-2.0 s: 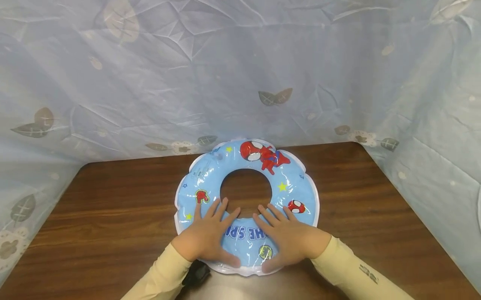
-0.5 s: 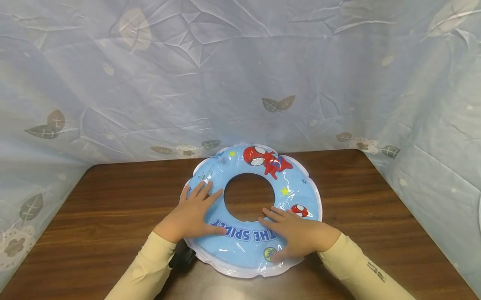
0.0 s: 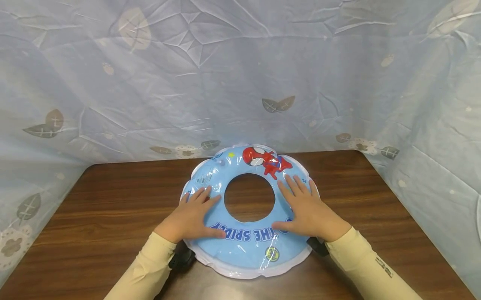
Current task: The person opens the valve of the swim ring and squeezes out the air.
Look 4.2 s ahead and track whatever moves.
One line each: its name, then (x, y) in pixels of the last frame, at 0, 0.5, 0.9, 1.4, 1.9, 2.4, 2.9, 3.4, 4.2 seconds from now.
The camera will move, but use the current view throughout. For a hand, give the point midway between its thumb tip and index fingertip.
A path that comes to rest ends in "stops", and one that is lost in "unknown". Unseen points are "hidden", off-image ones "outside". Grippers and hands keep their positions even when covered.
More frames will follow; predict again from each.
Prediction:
right hand: (274, 205) (279, 216) unknown

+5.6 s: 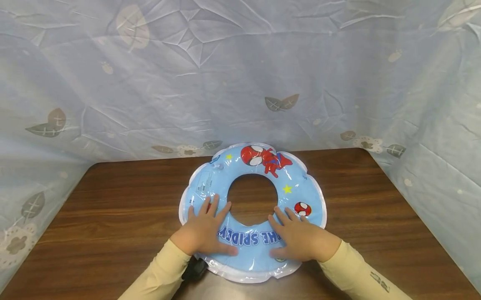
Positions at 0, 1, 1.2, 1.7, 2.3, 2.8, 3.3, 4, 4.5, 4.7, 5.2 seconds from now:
right hand: (267, 235) (269, 224) (272, 220) (278, 219) (279, 216) (280, 212) unknown

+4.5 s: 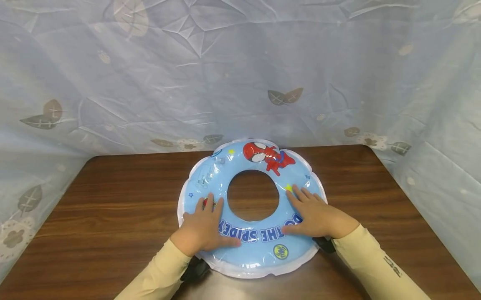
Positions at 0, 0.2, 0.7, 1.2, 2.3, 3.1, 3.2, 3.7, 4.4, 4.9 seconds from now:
left hand: (230, 218) (230, 219) (229, 218) (227, 214) (223, 212) (229, 221) (229, 222) (229, 220) (225, 213) (213, 204)
right hand: (283, 210) (282, 212) (281, 212) (280, 215) (278, 220) (285, 207) (284, 208) (284, 210) (283, 215) (280, 221)

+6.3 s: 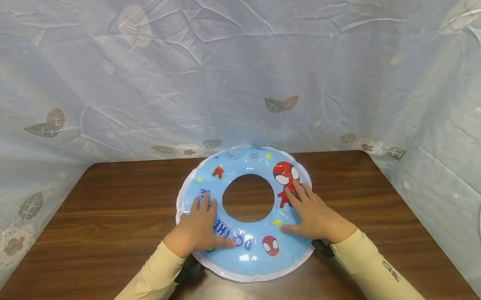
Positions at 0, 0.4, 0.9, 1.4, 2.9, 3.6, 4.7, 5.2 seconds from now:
left hand: (224, 219) (225, 222) (225, 222) (225, 221) (211, 205) (217, 212) (221, 215) (226, 221)
right hand: (283, 207) (283, 210) (282, 215) (282, 219) (278, 229) (285, 218) (285, 203) (285, 208)

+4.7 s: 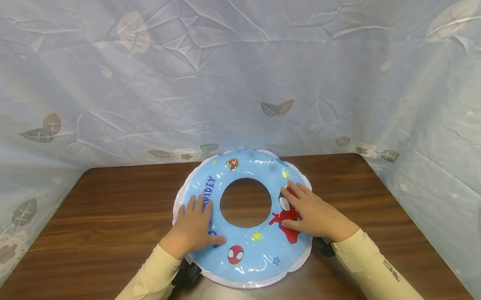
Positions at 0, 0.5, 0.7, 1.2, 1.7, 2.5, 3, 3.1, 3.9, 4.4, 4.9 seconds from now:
right hand: (281, 206) (282, 211) (282, 212) (283, 216) (283, 225) (282, 221) stops

